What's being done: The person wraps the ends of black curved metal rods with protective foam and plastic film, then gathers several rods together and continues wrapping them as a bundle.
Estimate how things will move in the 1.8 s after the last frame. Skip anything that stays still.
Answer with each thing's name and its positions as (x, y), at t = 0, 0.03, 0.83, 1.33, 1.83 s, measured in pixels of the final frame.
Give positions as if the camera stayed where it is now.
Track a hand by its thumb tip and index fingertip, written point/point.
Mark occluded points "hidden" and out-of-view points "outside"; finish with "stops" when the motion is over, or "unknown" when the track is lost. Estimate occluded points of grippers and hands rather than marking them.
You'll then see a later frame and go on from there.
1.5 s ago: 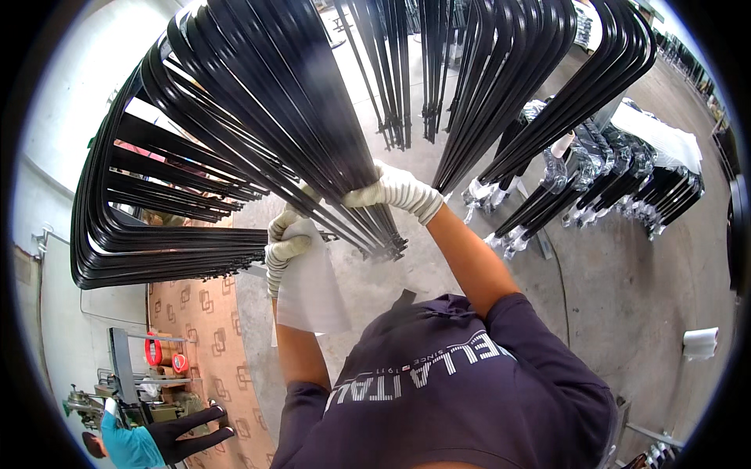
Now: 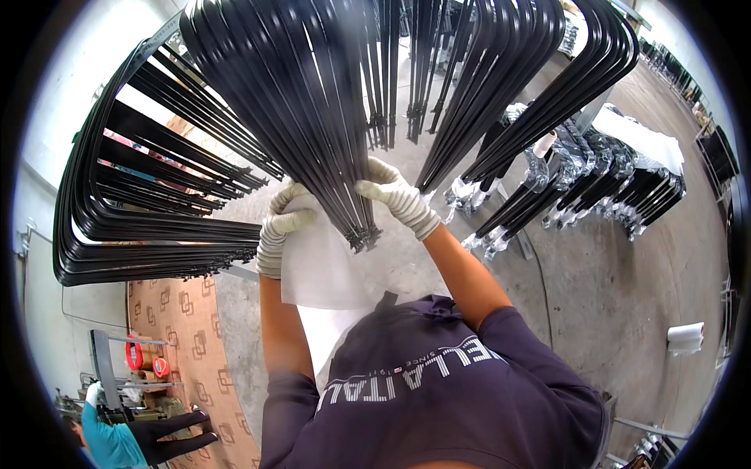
white foam sheet: (323, 287) (323, 287) (327, 318) (330, 310) (352, 279)
bunch of black curved metal rods: (299, 117) (299, 117) (255, 130) stops
left hand: (307, 221)/(307, 209) (307, 219)/(307, 208) (339, 292)/(339, 281) (334, 276)/(341, 272) (342, 248)/(342, 243)
right hand: (358, 184)/(348, 164) (356, 183)/(347, 164) (344, 292)/(325, 271) (363, 281)/(354, 271) (369, 258)/(361, 252)

